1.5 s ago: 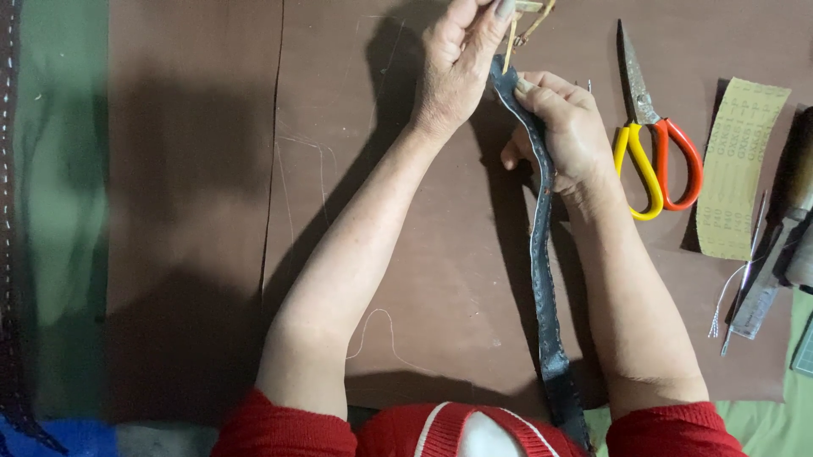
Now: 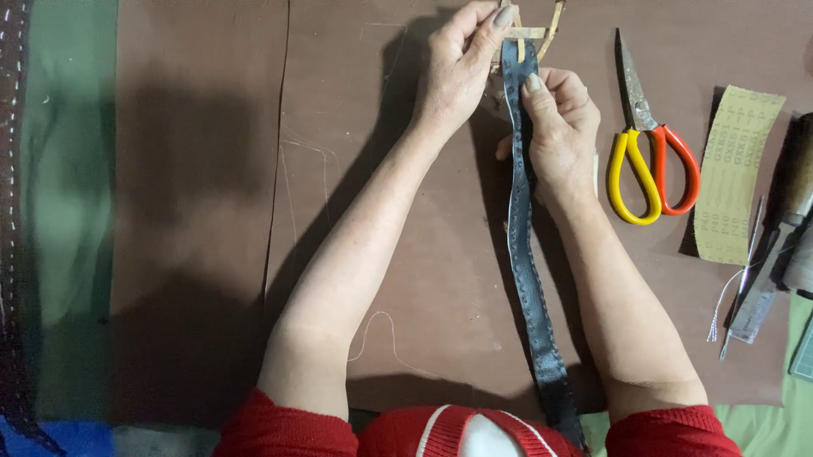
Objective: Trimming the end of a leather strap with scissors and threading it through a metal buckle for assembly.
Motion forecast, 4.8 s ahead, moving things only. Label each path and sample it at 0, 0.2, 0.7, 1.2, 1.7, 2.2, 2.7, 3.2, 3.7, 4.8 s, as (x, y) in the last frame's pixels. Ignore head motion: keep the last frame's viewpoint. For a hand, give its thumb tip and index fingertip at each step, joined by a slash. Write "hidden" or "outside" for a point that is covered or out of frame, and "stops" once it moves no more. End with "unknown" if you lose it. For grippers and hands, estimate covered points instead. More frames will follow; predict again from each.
black leather strap: (520, 241) (520, 241) (547, 241) (545, 242) (545, 243) (535, 234) (529, 232) (525, 233) (511, 232) (521, 239)
gold metal buckle: (530, 28) (527, 29) (526, 34) (535, 35) (539, 33) (544, 31) (548, 29) (546, 29) (562, 41) (544, 51)
left hand: (507, 10)/(506, 41) (508, 16)/(499, 48) (512, 22)/(505, 50) (525, 35)/(535, 34) (515, 67)/(545, 27) (514, 68)/(535, 22) (514, 62)/(522, 48) (511, 62)/(522, 46) (541, 66)/(550, 56) (529, 35)/(540, 50)
right hand: (529, 77)/(525, 91) (532, 75)/(525, 90) (543, 68)/(521, 81) (549, 68)/(532, 80) (555, 63)/(544, 86) (549, 69)/(547, 92) (550, 66)/(540, 91) (544, 67)/(535, 93) (564, 60)/(561, 67) (526, 81)/(541, 61)

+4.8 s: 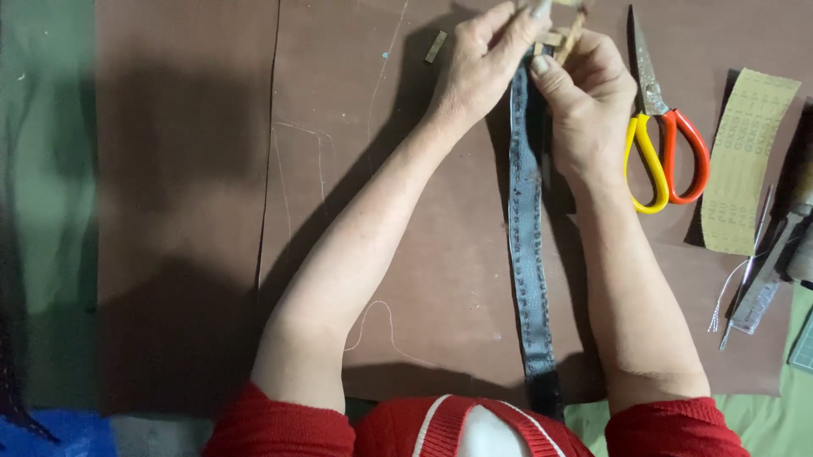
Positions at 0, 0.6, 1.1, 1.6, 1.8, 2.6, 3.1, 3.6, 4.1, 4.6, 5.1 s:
black leather strap: (526, 228) (528, 225) (527, 223) (526, 224) (528, 224) (523, 228) (527, 256) (529, 255) (531, 255) (532, 269) (532, 267)
gold metal buckle: (556, 28) (539, 11) (536, 9) (524, 11) (537, 13) outside (517, 7) (529, 20) (548, 8) (543, 22) (552, 46)
left hand: (542, 9)/(552, 27) (540, 8)/(541, 16) outside/(517, 19) outside/(526, 18) outside/(505, 29) outside/(523, 2) (494, 8)/(532, 15) (499, 47)/(524, 43) (520, 106)/(507, 78) (520, 118)/(520, 104) (524, 119)/(519, 120)
right hand: (535, 61)/(552, 39) (529, 61)/(549, 52) (521, 66)/(536, 87) (514, 69)/(530, 89) (522, 65)/(539, 86) (560, 58)/(551, 75) (555, 111)/(572, 87) (527, 125)/(533, 109) (538, 117)/(547, 108) (555, 107)/(547, 105) (535, 125)/(540, 118)

